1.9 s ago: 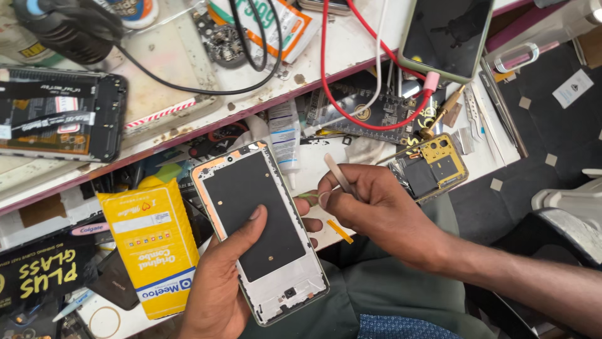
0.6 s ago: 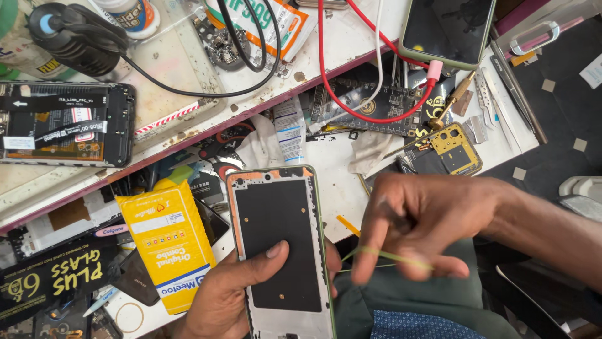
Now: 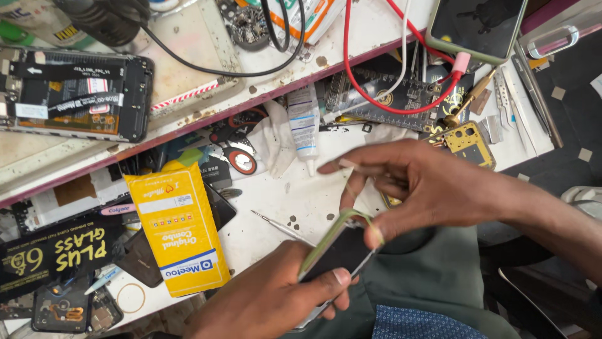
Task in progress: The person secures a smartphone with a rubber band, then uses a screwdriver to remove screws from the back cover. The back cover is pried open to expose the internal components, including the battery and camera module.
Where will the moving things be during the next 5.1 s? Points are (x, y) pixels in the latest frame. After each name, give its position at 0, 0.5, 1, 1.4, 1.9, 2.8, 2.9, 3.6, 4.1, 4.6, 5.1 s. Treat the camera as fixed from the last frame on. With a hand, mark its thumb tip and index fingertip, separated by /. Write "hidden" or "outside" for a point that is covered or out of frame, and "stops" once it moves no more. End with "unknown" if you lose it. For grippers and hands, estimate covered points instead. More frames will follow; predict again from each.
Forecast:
green-edged phone frame without screen: (334, 264) (356, 267) (358, 272) (373, 260) (293, 229) (275, 205) (281, 207) (267, 205) (261, 204) (256, 207) (263, 215)
green rubber band: (369, 224) (350, 273) (357, 271) (365, 279) (311, 213) (292, 169) (286, 176) (281, 164) (296, 185) (295, 185) (316, 196)
steel tweezers: (372, 172) (351, 238) (356, 231) (355, 237) (369, 207) (544, 99) (487, 123) (443, 173) (440, 166) (440, 173) (453, 174)
left hand: (351, 276)/(341, 290) (329, 317)/(342, 287) (354, 319)/(365, 283) (351, 299)/(368, 264) (234, 202)/(325, 209) (221, 184)/(308, 179) (228, 186)/(313, 176) (212, 199)/(291, 175) (209, 219)/(291, 173) (209, 236)/(275, 171) (229, 254)/(274, 174)
right hand: (368, 246)/(319, 173) (377, 309)/(330, 254) (385, 316)/(326, 245) (390, 317)/(328, 240) (368, 257)/(340, 233) (520, 69)/(485, 149) (456, 123)/(434, 173) (506, 75)/(421, 84) (440, 91)/(375, 121) (444, 96)/(389, 127) (459, 96)/(380, 127)

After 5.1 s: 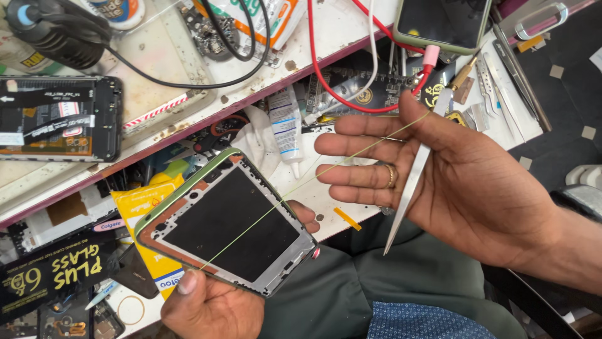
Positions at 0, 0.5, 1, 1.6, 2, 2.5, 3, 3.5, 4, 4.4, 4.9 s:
green-edged phone frame without screen: (230, 226) (248, 226) (245, 229) (237, 216) (248, 219) (285, 219) (318, 249) (393, 282) (389, 301) (367, 284) (301, 227)
green rubber band: (280, 203) (300, 211) (299, 212) (300, 195) (306, 204) (317, 201) (342, 237) (366, 270) (372, 303) (356, 286) (299, 210)
steel tweezers: (417, 171) (416, 196) (385, 190) (413, 168) (382, 158) (374, 171) (371, 173) (362, 212) (357, 212) (357, 199) (356, 183)
left hand: (189, 272)/(245, 182) (208, 258)/(215, 198) (199, 255)/(212, 204) (190, 242)/(253, 176) (208, 231)/(262, 176) (233, 210)/(312, 199) (289, 231)/(335, 240) (356, 322)/(366, 293) outside/(375, 295) (341, 292)/(362, 309) (257, 194)/(292, 192)
right hand: (415, 90)/(341, 128) (407, 98)/(342, 148) (360, 162)/(326, 179) (407, 128)/(330, 131) (386, 154)/(318, 147) (389, 186)/(314, 166) (371, 196)/(323, 189) (337, 265)/(338, 265) (339, 273)/(361, 263) (357, 234)/(354, 233) (322, 198)/(339, 219)

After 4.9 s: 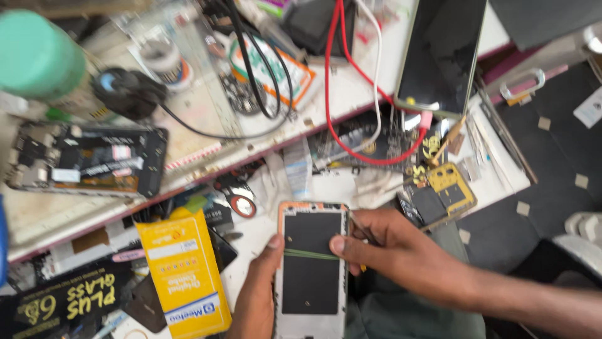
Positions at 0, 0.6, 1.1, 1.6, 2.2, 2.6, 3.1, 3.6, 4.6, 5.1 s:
green-edged phone frame without screen: (312, 270) (324, 247) (305, 247) (302, 185) (266, 192) (264, 190) (264, 190) (247, 193) (254, 196) (254, 196)
green rubber band: (311, 254) (323, 238) (292, 221) hidden hidden hidden hidden hidden hidden hidden
steel tweezers: (362, 230) (364, 217) (349, 262) (359, 227) (355, 218) (338, 229) (320, 222) (297, 206) (324, 201) (324, 201)
yellow Meetoo box: (183, 273) (183, 273) (183, 273) (183, 273) (183, 273) (183, 273) (183, 273) (183, 273) (193, 281) (232, 264)
silver precision screwdriver: (294, 285) (294, 285) (294, 285) (294, 285) (294, 285) (294, 285) (294, 285) (294, 285) (293, 285) (366, 315)
left hand: (273, 238)/(303, 237) (293, 243)/(307, 242) (275, 240)/(283, 235) (288, 248)/(287, 217) (229, 240)/(234, 215) (278, 242)/(283, 232) (247, 227)/(284, 221) (227, 219)/(262, 218) (209, 265)/(137, 255) (196, 230)/(213, 229)
right hand: (334, 243)/(348, 263) (347, 216)/(357, 246) (340, 278)/(364, 287) (332, 218)/(330, 221) (346, 194)/(332, 194) (345, 227)/(324, 181) (344, 233)/(319, 200) (331, 222)/(317, 207) (345, 315)/(314, 298) (334, 254)/(336, 272)

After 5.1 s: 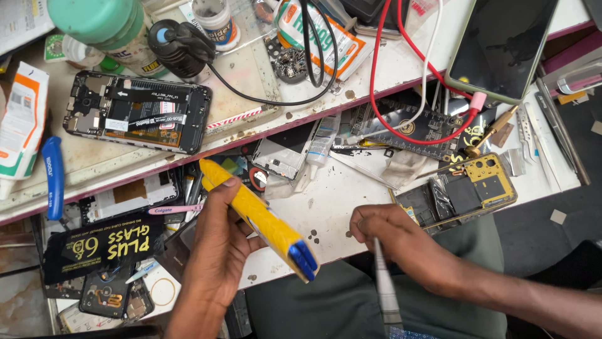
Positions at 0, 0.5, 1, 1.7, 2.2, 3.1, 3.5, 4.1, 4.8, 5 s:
yellow Meetoo box: (259, 220) (292, 185) (265, 150) (270, 145) stops
silver precision screwdriver: (386, 287) (422, 268) (430, 240) (454, 256) (457, 253) hidden hidden hidden hidden hidden
black OnePlus smartphone: (181, 252) (181, 252) (181, 252) (231, 217) (231, 227) (313, 243) (336, 264) (332, 268) (332, 277) (338, 275)
glossy black phone back cover: hidden (191, 244) (191, 244) (232, 216) (232, 226) (315, 242) (336, 262) (333, 267) (332, 276) (339, 274)
green rubber band: hidden (209, 213) (215, 216) (222, 221) (246, 223) (307, 230) (322, 250) (326, 251) (329, 261) (344, 254)
left hand: (230, 182)/(244, 184) (252, 187)/(257, 189) (235, 180)/(238, 166) (244, 241)/(216, 194) (250, 240)/(227, 219) (290, 192)/(325, 197) (295, 203)/(345, 220) (300, 202)/(343, 227) (326, 210)/(360, 241) (339, 255)/(353, 241)
right hand: (360, 226)/(360, 243) (354, 193)/(358, 216) (360, 178)/(354, 194) (350, 210)/(369, 230) (352, 212)/(365, 230) (357, 241)/(357, 224) (354, 254)/(352, 239) (349, 262)/(352, 249) (362, 273)/(368, 271) (366, 270)/(368, 258)

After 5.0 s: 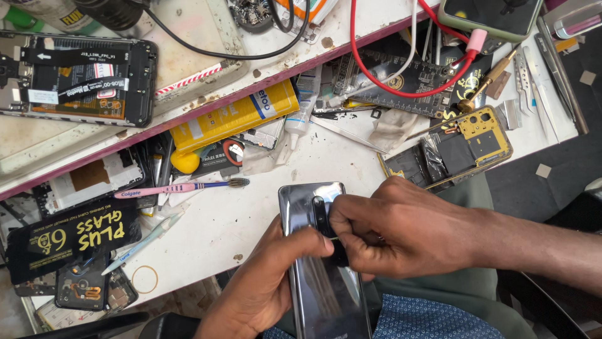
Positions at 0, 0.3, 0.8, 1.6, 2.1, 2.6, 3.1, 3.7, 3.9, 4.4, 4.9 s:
black OnePlus smartphone: (325, 264) (318, 251) (318, 241) (317, 238) (319, 245) (318, 230) (325, 250) (323, 245) (330, 249) (331, 259) (334, 270)
glossy black phone back cover: (325, 264) (318, 251) (318, 241) (317, 238) (319, 245) (318, 230) (325, 250) (323, 245) (330, 249) (331, 259) (334, 270)
green rubber band: (331, 238) (312, 222) (311, 215) (322, 210) (313, 217) (315, 208) (328, 223) (330, 228) (344, 229) (343, 234) (342, 243)
left hand: (325, 239)/(341, 219) (331, 238)/(327, 200) (333, 213)/(322, 187) (302, 194)/(308, 170) (327, 223)/(317, 178) (326, 205)/(317, 177) (341, 232)/(344, 218) (341, 241)/(359, 242) (354, 252)/(370, 247) (350, 270)/(357, 259) (346, 288)/(354, 268)
right hand: (357, 251)/(358, 238) (356, 240)/(360, 225) (349, 223)/(348, 207) (346, 226)/(341, 207) (350, 225)/(356, 219) (344, 222)/(343, 199) (356, 248)/(377, 241) (390, 263)/(393, 245) (403, 259)/(403, 253) (415, 250)/(418, 259) (414, 246)/(440, 262)

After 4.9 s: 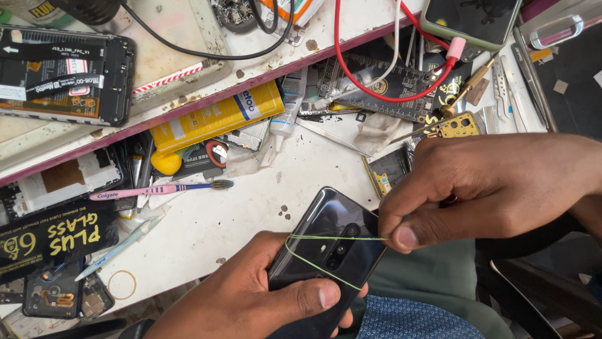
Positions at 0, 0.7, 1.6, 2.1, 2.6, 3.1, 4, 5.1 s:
silver precision screwdriver: hidden hidden hidden (415, 165) (413, 200) (410, 230) hidden (463, 238)
black OnePlus smartphone: (322, 268) (317, 245) (296, 248) (278, 255) (242, 231) (267, 228) (281, 237) (192, 234)
glossy black phone back cover: (322, 268) (317, 245) (296, 248) (278, 255) (242, 231) (267, 228) (287, 234) (308, 201)
green rubber band: (329, 241) (308, 205) (314, 202) (355, 185) (254, 160) hidden hidden (290, 159)
left hand: (334, 286)/(341, 267) (336, 228)/(338, 215) (318, 254)/(318, 246) (302, 255)/(308, 252) (256, 204)/(271, 205) (234, 169)/(289, 183) (245, 185)/(300, 197) (106, 191)/(193, 184)
right hand: (400, 243)/(425, 258) (341, 186)/(361, 181) (380, 195)/(355, 165) (368, 179)/(352, 171) (344, 169)/(347, 156) (332, 176)/(348, 188) (308, 328)/(281, 286) (344, 210)/(335, 176)

